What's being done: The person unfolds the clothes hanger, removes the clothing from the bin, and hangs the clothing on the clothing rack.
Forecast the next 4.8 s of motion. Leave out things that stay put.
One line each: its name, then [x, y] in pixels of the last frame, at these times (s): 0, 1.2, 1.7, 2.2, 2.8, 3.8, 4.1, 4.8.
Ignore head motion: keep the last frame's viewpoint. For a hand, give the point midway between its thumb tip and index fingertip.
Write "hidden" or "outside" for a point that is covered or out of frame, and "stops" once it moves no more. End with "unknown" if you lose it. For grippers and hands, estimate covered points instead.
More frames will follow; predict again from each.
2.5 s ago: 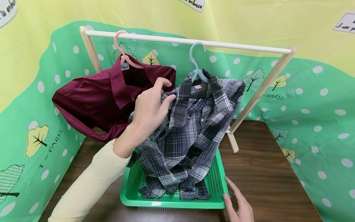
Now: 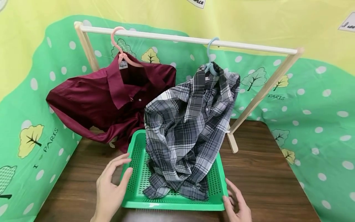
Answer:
left hand: [136, 165] [132, 182] stops
right hand: [232, 189] [235, 185] [218, 172] [204, 167] [201, 162] [247, 146] [265, 139] [251, 144]

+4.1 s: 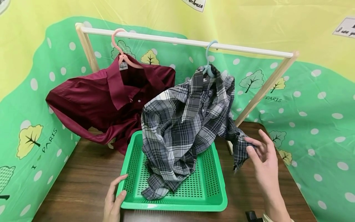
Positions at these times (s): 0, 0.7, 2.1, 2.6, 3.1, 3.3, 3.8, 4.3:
right hand: [260, 139] [246, 144] [207, 159] [200, 162] [197, 164] [196, 165] [198, 163] [206, 158]

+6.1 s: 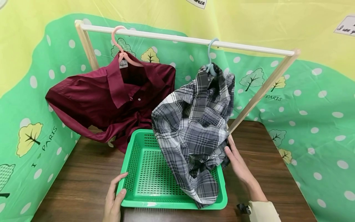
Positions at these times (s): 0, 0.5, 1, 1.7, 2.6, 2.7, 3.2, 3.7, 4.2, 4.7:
gray plaid shirt on blue hanger: [197, 128] [195, 130] [195, 128] [194, 129] [196, 126] [197, 124] [197, 116] [199, 110] stops
left hand: [130, 182] [133, 191] stops
right hand: [234, 140] [242, 144] [213, 179] [200, 192] [207, 171] [208, 168] [214, 148] [217, 130] [213, 124] [223, 133]

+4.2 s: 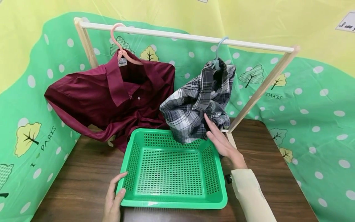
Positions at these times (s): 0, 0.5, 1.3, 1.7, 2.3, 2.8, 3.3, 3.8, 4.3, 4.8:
right hand: [212, 122] [221, 131] [219, 119] [220, 113] [227, 123] [225, 133] [229, 136] [227, 163] [226, 185] [228, 189]

